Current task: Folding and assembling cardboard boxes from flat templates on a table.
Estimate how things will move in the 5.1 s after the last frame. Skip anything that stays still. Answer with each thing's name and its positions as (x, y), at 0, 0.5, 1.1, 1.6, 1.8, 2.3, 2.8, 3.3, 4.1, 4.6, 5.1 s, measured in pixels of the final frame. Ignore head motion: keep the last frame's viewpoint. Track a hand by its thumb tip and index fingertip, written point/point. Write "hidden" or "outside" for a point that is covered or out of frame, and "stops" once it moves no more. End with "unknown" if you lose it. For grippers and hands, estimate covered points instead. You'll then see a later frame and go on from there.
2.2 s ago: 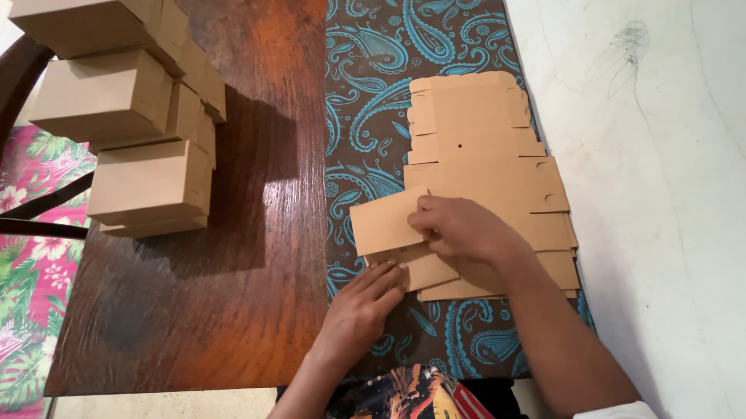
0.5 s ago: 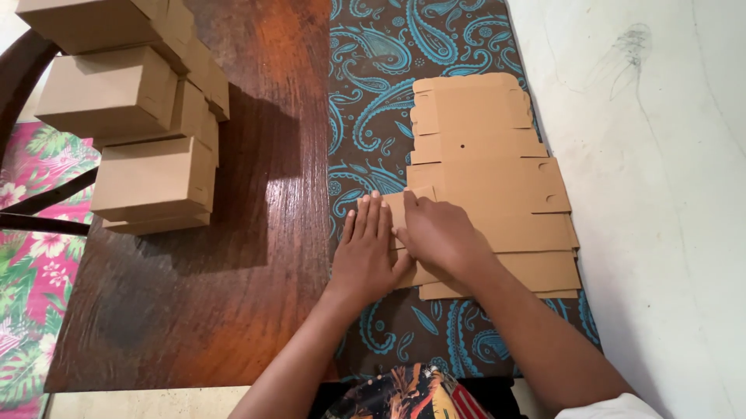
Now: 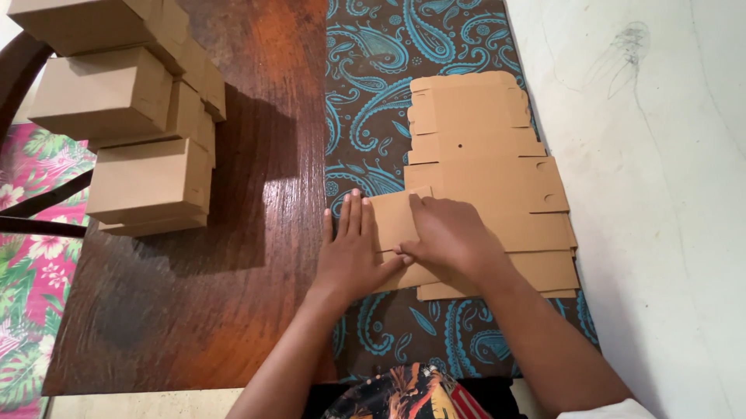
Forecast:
brown cardboard box template: (403, 241) (402, 241) (403, 240) (403, 239) (402, 239) (402, 239) (403, 239) (403, 238) (398, 223) (399, 223) (392, 219)
left hand: (407, 262)/(367, 204) (410, 261)/(361, 204) (398, 256)/(366, 202) (398, 256)/(366, 203) (399, 256)/(366, 202) (395, 254)/(367, 198) (394, 253)/(366, 197) (389, 249)/(353, 186) (404, 264)/(393, 272) (405, 290)/(404, 270) (405, 244)/(402, 248)
right hand: (400, 247)/(418, 199) (401, 250)/(416, 197) (415, 252)/(412, 199) (414, 251)/(414, 199) (415, 250)/(412, 201) (418, 243)/(414, 202) (417, 239)/(410, 200) (416, 209)/(416, 194) (428, 166)/(429, 174) (428, 165)/(431, 178) (417, 186)/(414, 187)

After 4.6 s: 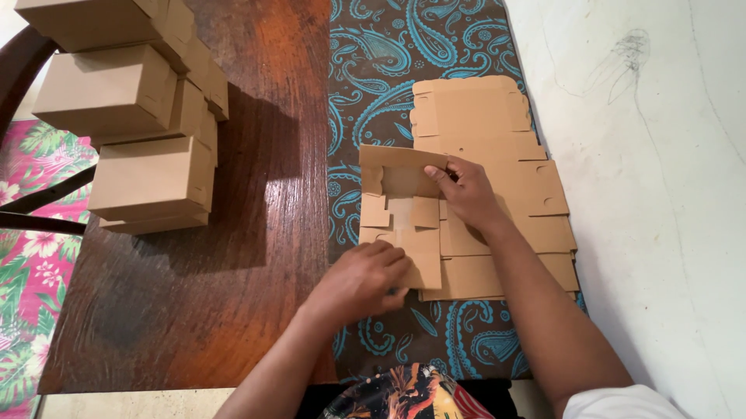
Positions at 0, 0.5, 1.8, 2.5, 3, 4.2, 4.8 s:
brown cardboard box template: (401, 223) (394, 219) (394, 225) (396, 223) (393, 221) (399, 184) (404, 182)
left hand: (407, 290)/(406, 270) (407, 244)/(404, 248) (418, 226)/(397, 195) (414, 231)/(368, 187) (401, 246)/(385, 210) (429, 271)/(435, 236) (444, 290)/(449, 268)
right hand: (430, 166)/(433, 180) (419, 187)/(416, 188) (415, 190)/(406, 183) (429, 193)/(423, 182) (433, 172)/(429, 174) (463, 155)/(464, 141) (426, 212)/(431, 204)

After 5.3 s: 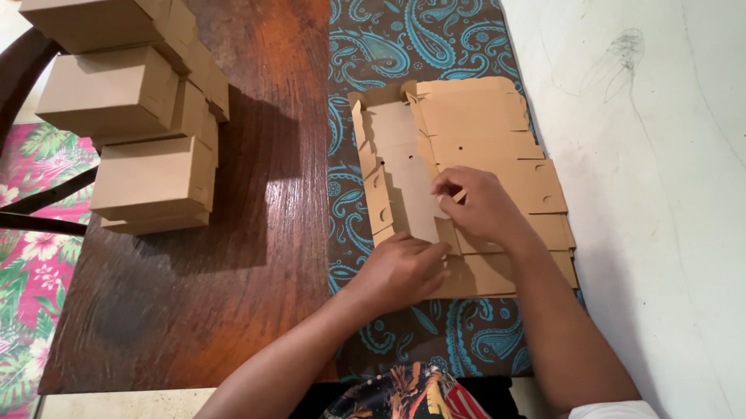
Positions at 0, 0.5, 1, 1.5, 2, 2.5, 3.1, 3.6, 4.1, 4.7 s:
left hand: (445, 272)/(446, 252) (439, 258)/(441, 235) (434, 242)/(441, 227) (445, 255)/(444, 230) (442, 259)/(444, 232) (440, 262)/(443, 233) (441, 261)/(444, 233) (438, 264)/(445, 233) (439, 266)/(445, 234) (442, 263)/(446, 228)
right hand: (441, 199)/(435, 194) (440, 221)/(433, 207) (445, 229)/(445, 214) (447, 226)/(451, 211) (446, 231)/(450, 212) (448, 229)/(454, 208) (452, 229)/(454, 217) (449, 232)/(456, 217) (447, 231)/(450, 218) (444, 232)/(448, 215)

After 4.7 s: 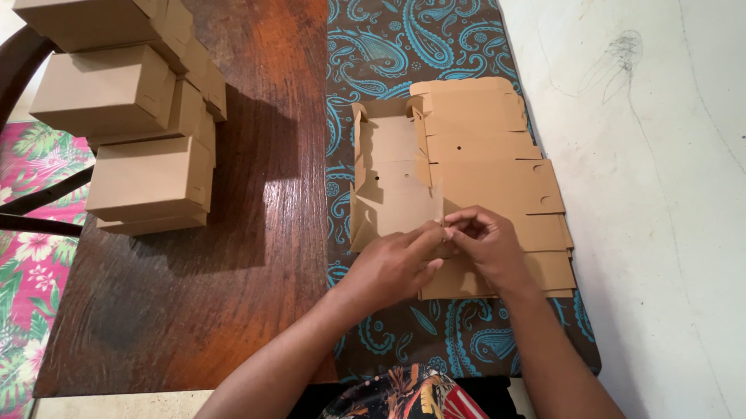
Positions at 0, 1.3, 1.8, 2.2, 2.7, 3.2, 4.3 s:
left hand: (442, 262)/(446, 227) (356, 212)/(360, 208) (355, 212)/(350, 173) (353, 214)/(342, 171) (357, 215)/(346, 174) (360, 213)/(348, 177) (360, 211)/(356, 176)
right hand: (444, 231)/(447, 214) (366, 239)/(366, 210) (369, 235)/(371, 205) (373, 232)/(371, 206) (371, 229)/(373, 208) (370, 229)/(369, 209) (446, 170)/(451, 152)

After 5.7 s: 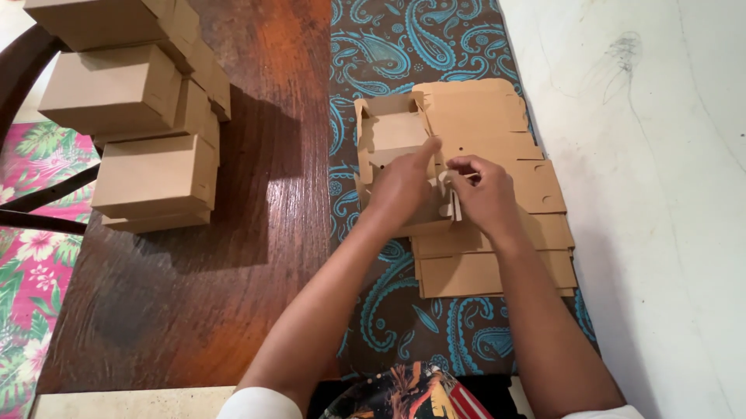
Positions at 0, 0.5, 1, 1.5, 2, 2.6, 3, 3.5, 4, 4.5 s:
brown cardboard box template: (402, 169) (402, 170) (403, 169) (404, 170) (406, 171) (409, 176) (409, 178) stops
left hand: (423, 184)/(437, 145) (432, 182)/(426, 192) (431, 182)/(433, 144) (427, 180)/(422, 138) (429, 184)/(430, 149) (445, 179)/(444, 175) (449, 183)/(448, 176) (448, 183)/(450, 176) (448, 181)/(452, 171) (440, 179)/(445, 161)
right hand: (452, 177)/(446, 162) (454, 177)/(447, 166) (456, 178)/(449, 166) (456, 176)/(450, 164) (456, 178)/(450, 165) (451, 173)/(455, 164) (448, 175)/(464, 164) (449, 175)/(457, 167) (455, 175)/(458, 166) (440, 183)/(446, 178)

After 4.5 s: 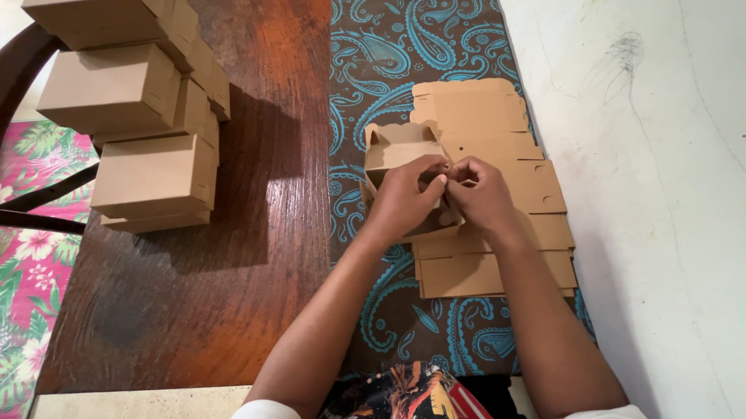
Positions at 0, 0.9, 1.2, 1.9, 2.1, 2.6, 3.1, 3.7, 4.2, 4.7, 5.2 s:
left hand: (441, 179)/(446, 161) (369, 196)/(373, 190) (368, 193)/(365, 184) (378, 194)/(366, 182) (377, 193)/(364, 182) (378, 192)/(365, 182) (377, 194)/(365, 185) (374, 193)/(367, 182) stops
right hand: (440, 184)/(447, 179) (382, 201)/(373, 180) (379, 187)/(378, 186) (381, 196)/(374, 185) (380, 193)/(374, 184) (379, 194)/(373, 184) (382, 191)/(373, 187) (384, 192)/(375, 186) (389, 190)/(379, 185) (383, 194)/(374, 183) (377, 202)/(372, 190)

